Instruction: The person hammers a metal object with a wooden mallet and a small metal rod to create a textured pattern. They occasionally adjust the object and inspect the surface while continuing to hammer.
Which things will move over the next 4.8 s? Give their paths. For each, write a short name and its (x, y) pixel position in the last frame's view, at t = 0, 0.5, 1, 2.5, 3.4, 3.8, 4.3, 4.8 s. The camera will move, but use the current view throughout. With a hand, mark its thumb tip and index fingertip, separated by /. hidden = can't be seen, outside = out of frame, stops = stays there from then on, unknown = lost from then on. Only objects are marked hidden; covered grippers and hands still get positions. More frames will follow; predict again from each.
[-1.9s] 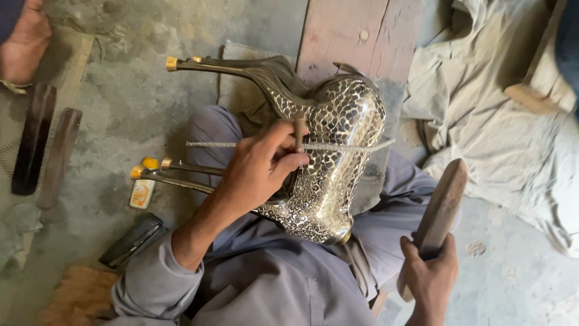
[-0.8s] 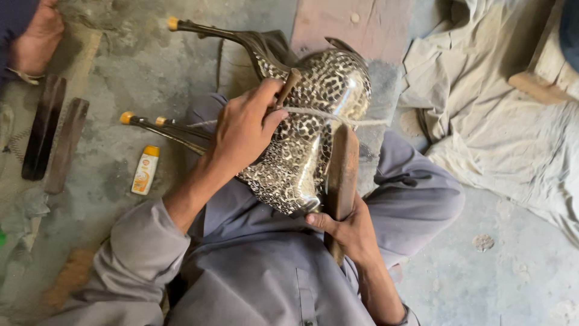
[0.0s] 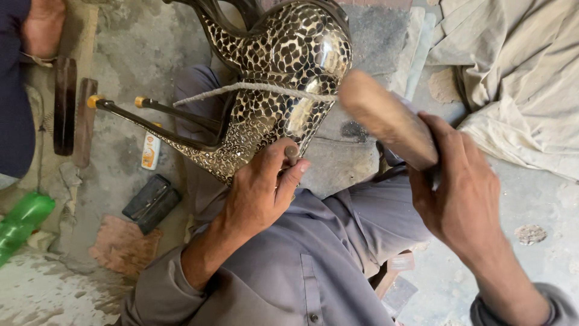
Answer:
flat wooden mallet: (398, 127) (388, 113) (411, 136) (417, 96) (378, 115) (426, 104) (380, 143) (385, 136)
small metal chisel rod: (291, 156) (300, 150) (332, 131) (273, 152) (288, 151) stops
left hand: (305, 163)/(294, 145) (311, 158)/(304, 146) (324, 146)/(324, 130) (287, 161)/(280, 148) (298, 159)/(290, 145) (297, 159)/(290, 147) (297, 161)/(291, 138) (299, 159)/(293, 141)
right hand: (420, 169)/(430, 120) (422, 143)/(417, 91) (420, 170)/(424, 131) (398, 146)/(394, 96) (427, 110)/(416, 99) (422, 148)/(422, 110) (419, 153)/(425, 114) (429, 156)/(431, 124)

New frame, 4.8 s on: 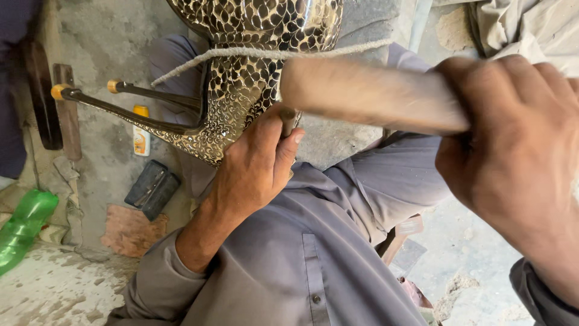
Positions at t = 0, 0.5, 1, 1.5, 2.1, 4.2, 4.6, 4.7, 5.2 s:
engraved brass deer figure: (253, 63) (253, 63) (253, 63) (253, 63) (253, 63) hidden (236, 45) (235, 32) (218, 9)
flat wooden mallet: (398, 98) (407, 184) (328, 182) stops
small metal chisel rod: (288, 122) (135, 117) (102, 119) (67, 62) (286, 142) (345, 68) (338, 69) (336, 76) (338, 62)
small rectangular sharpening stone: hidden hidden (419, 229) (371, 111) (362, 92) stops
left hand: (301, 135)/(293, 115) (139, 115)/(121, 111) (119, 118)/(125, 114) (68, 62)/(88, 67) (272, 184)/(261, 170) unknown
right hand: (459, 118)/(465, 77) (430, 183)/(429, 170) (404, 197)/(424, 202) (320, 102)/(350, 108) (289, 155)/(285, 146) (345, 74)/(353, 54) (336, 56)/(340, 39) (334, 59)/(337, 43) (323, 61)/(325, 50)

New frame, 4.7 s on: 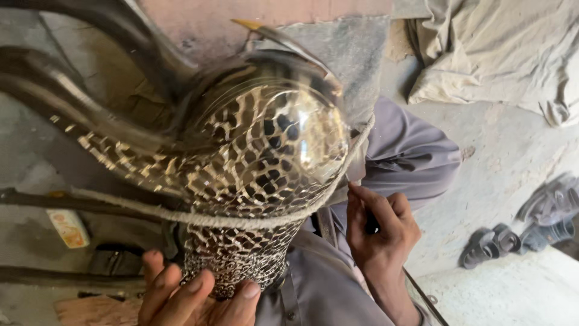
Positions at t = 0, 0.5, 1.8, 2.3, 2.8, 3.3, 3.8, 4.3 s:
engraved brass deer figure: (249, 190) (247, 192) (243, 195) (243, 193) (242, 194) (243, 197) (246, 199) (246, 204)
small metal chisel rod: (367, 217) (367, 205) (372, 208) (369, 216) (364, 228) (369, 206) (354, 215) (350, 222)
left hand: (256, 289)/(252, 292) (251, 294)/(247, 305) (245, 306)/(235, 316) (243, 307)/(235, 317) (240, 308)/(235, 318) (243, 309)/(233, 320) (238, 308)/(234, 316) (239, 322)/(232, 312)
right hand: (354, 188)/(358, 178) (348, 198)/(350, 191) (349, 201)/(351, 196) (346, 200)/(350, 193) (345, 204)/(350, 198) (348, 193)/(351, 186) (351, 219)/(358, 202) (351, 216)/(351, 202)

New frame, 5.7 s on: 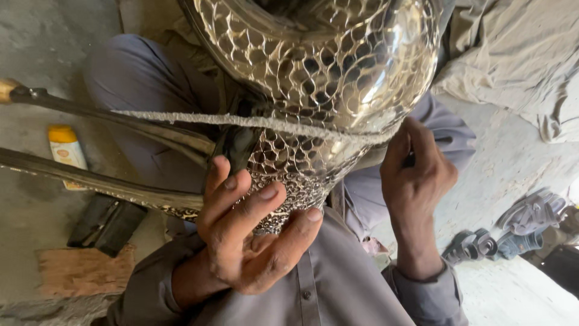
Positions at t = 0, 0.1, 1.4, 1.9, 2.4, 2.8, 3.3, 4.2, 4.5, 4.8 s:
engraved brass deer figure: (312, 104) (314, 109) (316, 113) (316, 125) (306, 131) (311, 119) (317, 117) (312, 142) stops
small metal chisel rod: (409, 156) (406, 169) (419, 150) (397, 168) (398, 173) (412, 158) (401, 164) (399, 238) (373, 288) (302, 310)
left hand: (318, 215)/(317, 216) (317, 215)/(317, 218) (316, 215)/(313, 216) (304, 213)/(305, 216) (296, 224)/(300, 216) (309, 218)/(312, 217) (312, 212)/(310, 208) (290, 260)/(296, 265) outside/(358, 286) (310, 320)/(302, 304)
right hand: (400, 141)/(396, 138) (401, 142)/(399, 136) (405, 133)/(408, 125) (392, 170)/(400, 153) (396, 170)/(400, 157) (402, 135)/(408, 126) (401, 145)/(403, 138) (408, 219)/(422, 193) (418, 283)/(407, 267) (385, 200)/(380, 189)

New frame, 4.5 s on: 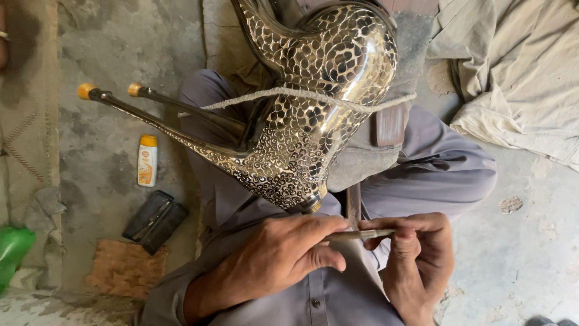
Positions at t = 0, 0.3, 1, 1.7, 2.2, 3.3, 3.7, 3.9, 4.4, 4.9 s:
flat wooden mallet: (354, 205) (354, 205) (438, 237) (467, 148) (436, 132) (435, 138) (466, 125) (444, 138) (424, 155) (417, 149)
small metal chisel rod: (360, 235) (285, 220) (267, 185) (323, 173) (325, 177) (327, 165) stops
left hand: (341, 265)/(342, 222) (291, 234)/(285, 212) (293, 194)/(264, 169) (338, 183)/(319, 149) (341, 180)/(329, 167) (341, 174)/(334, 159) (340, 172)/(334, 156) (340, 173)/(334, 156) (340, 173)/(335, 157) (332, 171)/(324, 162)
right hand: (407, 236)/(400, 229) (387, 184)/(384, 180) (441, 237)/(441, 205) (447, 190)/(467, 170) (479, 135)/(471, 116) (487, 160)/(488, 114) (486, 165)/(485, 122) (489, 169)/(481, 137) (491, 173)/(486, 134) (490, 176)/(478, 141)

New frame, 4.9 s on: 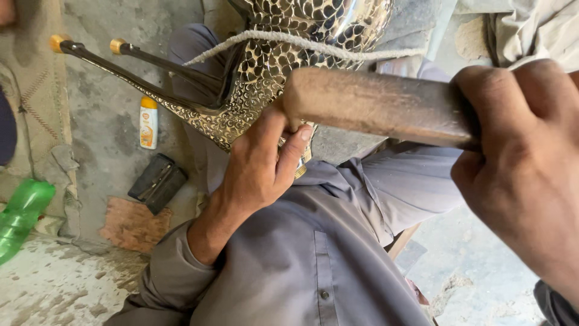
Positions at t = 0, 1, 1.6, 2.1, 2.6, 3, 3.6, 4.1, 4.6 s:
flat wooden mallet: (403, 107) (406, 135) (465, 51) (540, 49) (450, 69) (564, 15) (483, 52) (446, 106) (439, 9)
small metal chisel rod: (292, 125) (265, 133) (320, 99) (315, 100) (314, 95) (313, 94) (309, 94) (273, 94) (268, 119)
left hand: (298, 130)/(289, 119) (287, 138)/(270, 123) (329, 120)/(324, 86) (323, 122)/(320, 87) (319, 118)/(317, 81) (317, 119)/(316, 79) (313, 119)/(312, 77) (293, 104)/(288, 74) (296, 123)/(278, 111)
right hand: (491, 142)/(477, 93) (478, 135)/(454, 88) (509, 95)/(508, 46) (517, 98)/(490, 48) (502, 96)/(509, 36) (498, 97)/(524, 36) (520, 103)/(524, 41) (527, 131)/(525, 76) (490, 57)/outside

